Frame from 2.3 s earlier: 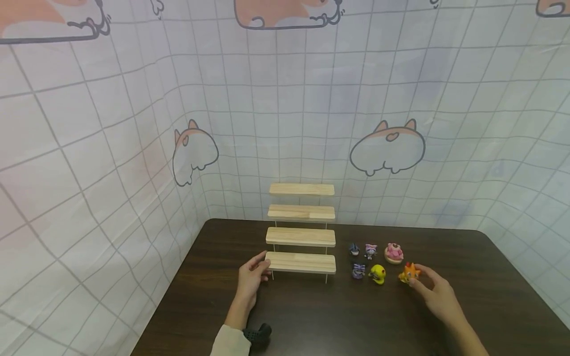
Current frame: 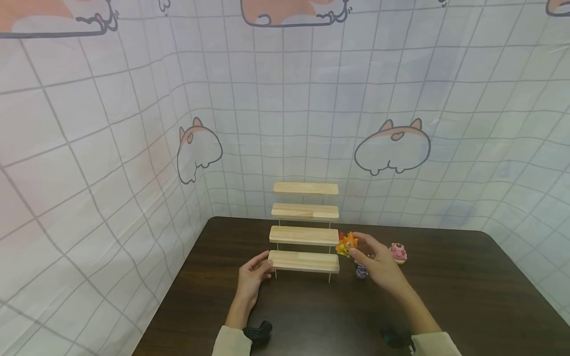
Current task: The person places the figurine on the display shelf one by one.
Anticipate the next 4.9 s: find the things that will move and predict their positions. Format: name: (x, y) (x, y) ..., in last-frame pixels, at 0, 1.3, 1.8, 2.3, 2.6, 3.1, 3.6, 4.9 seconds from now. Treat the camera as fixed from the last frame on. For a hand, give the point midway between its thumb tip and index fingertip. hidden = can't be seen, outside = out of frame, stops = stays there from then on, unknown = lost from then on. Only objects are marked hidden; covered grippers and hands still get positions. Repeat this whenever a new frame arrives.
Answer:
orange and yellow figurine: (346, 243) (302, 232) (296, 230) (292, 230) (290, 229) (285, 228) (282, 228) (280, 227)
right hand: (346, 240) (302, 227) (296, 225) (291, 224) (289, 223) (285, 223) (281, 222) (279, 221)

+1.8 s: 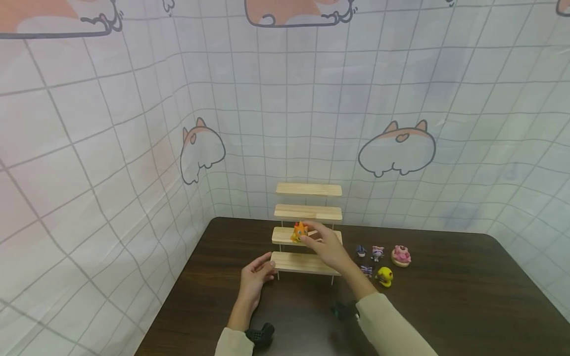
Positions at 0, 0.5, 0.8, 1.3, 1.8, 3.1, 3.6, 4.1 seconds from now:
orange and yellow figurine: (299, 231) (295, 231) (293, 230) (288, 229) (285, 229) stops
right hand: (299, 227) (294, 226) (292, 224) (288, 224) (284, 224) (282, 223) (298, 227) (350, 241)

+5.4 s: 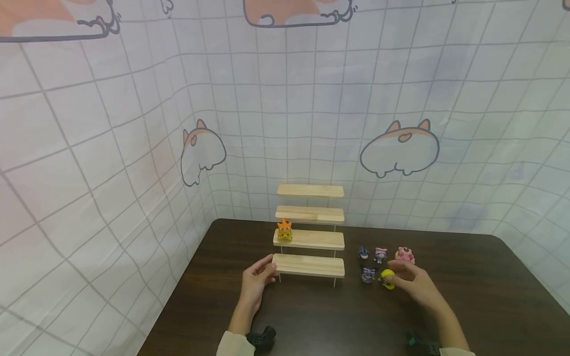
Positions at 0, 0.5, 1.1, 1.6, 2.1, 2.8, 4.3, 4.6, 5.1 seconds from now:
round yellow figurine: (387, 279) (388, 278) (388, 278) (389, 276) (392, 270) (391, 266) (369, 259) (360, 260) (340, 257)
right hand: (383, 265) (382, 270) (382, 271) (383, 269) (387, 262) (385, 257) (364, 251) (354, 252) (336, 249)

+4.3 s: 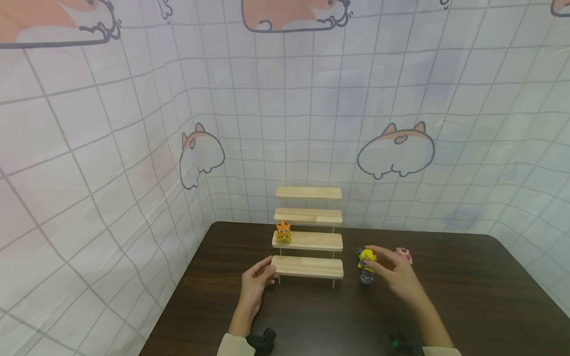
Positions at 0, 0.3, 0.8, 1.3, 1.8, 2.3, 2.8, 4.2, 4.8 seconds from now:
round yellow figurine: (367, 259) (358, 260) (339, 258) (325, 243) (316, 236) (312, 234) (309, 233) stops
right hand: (362, 252) (353, 253) (335, 250) (321, 236) (312, 230) (308, 227) stops

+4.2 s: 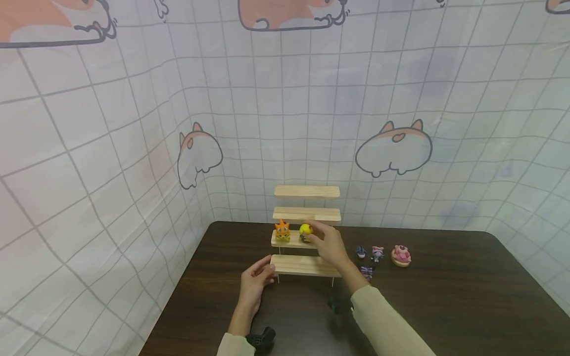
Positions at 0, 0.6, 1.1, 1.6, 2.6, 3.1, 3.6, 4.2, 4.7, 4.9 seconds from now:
right hand: (303, 226) (303, 226) (304, 226) (322, 234) (370, 247) (367, 256) (362, 264) stops

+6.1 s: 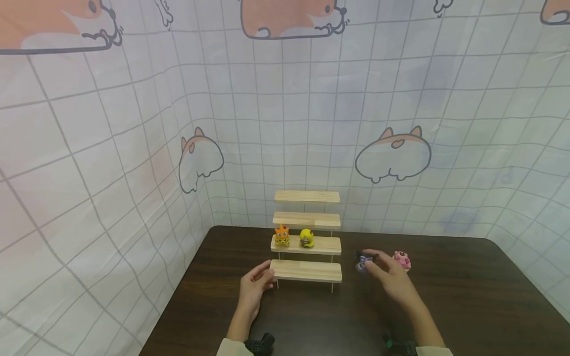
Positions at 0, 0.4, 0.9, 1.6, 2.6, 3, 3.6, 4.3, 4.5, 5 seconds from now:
purple figurine with dark ears: (363, 263) (355, 261) (346, 258) (334, 243) (332, 238) stops
right hand: (360, 254) (352, 252) (344, 249) (332, 236) (330, 230) (329, 231) (329, 231) (337, 236) (348, 240) (390, 246)

